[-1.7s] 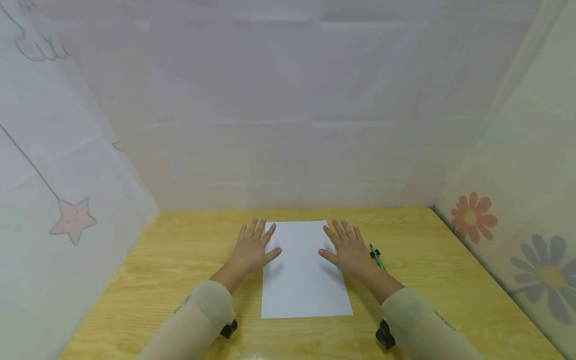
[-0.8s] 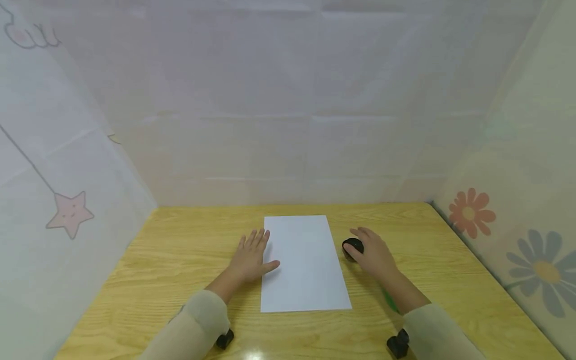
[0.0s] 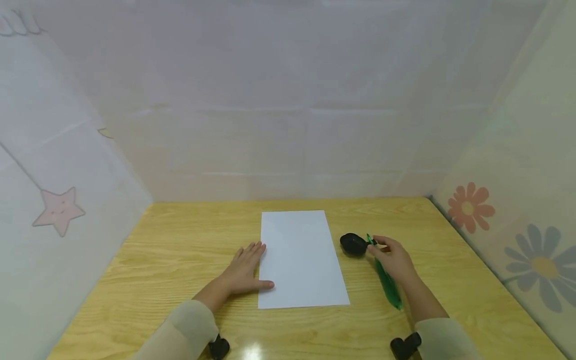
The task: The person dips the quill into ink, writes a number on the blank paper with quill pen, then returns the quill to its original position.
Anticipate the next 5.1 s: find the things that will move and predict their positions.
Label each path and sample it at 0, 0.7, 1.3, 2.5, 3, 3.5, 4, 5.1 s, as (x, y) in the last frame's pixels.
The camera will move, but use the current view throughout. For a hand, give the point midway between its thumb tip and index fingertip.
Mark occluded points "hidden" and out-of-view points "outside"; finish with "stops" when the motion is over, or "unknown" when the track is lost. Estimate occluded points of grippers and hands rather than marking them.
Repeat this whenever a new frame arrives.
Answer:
green feather quill pen: (383, 273) (384, 274) (385, 273) (365, 266) (362, 262) (363, 262) (373, 259) (399, 237)

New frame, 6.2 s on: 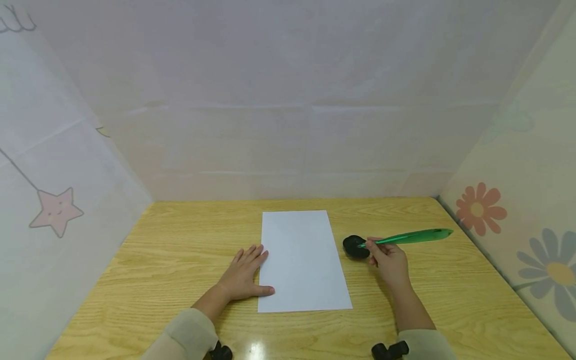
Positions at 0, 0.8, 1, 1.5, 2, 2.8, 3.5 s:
green feather quill pen: (406, 238) (404, 237) (399, 236) (394, 236) (399, 236) (375, 228) hidden
right hand: (374, 242) (373, 239) (372, 239) (369, 243) (371, 239) (348, 230) unknown

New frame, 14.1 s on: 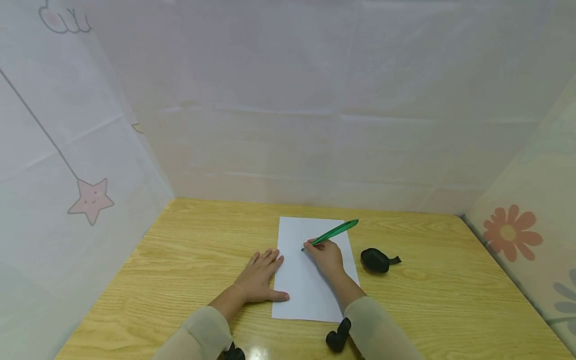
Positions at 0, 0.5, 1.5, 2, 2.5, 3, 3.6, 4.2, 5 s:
green feather quill pen: (330, 234) (331, 235) (331, 239) (331, 241) (332, 243) (332, 245) (333, 247) (336, 249) (339, 251)
right hand: (312, 246) (312, 248) (311, 252) (312, 255) (312, 258) (313, 260) (314, 263) (316, 266) (319, 269)

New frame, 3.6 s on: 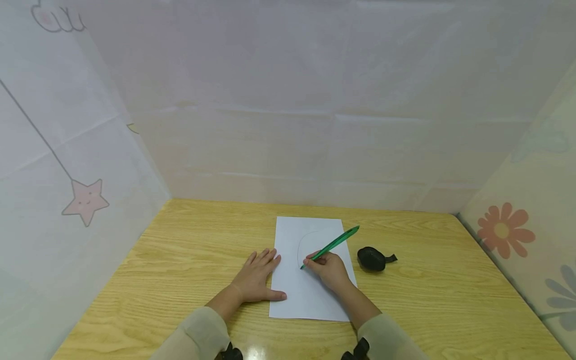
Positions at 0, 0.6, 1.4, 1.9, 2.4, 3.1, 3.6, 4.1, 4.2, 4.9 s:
green feather quill pen: (330, 246) (333, 248) (336, 251) (339, 252) (343, 253) (348, 254) (352, 253) (355, 253) stops
right hand: (311, 262) (313, 266) (316, 269) (319, 271) (322, 272) (328, 272) (332, 271) (334, 270) stops

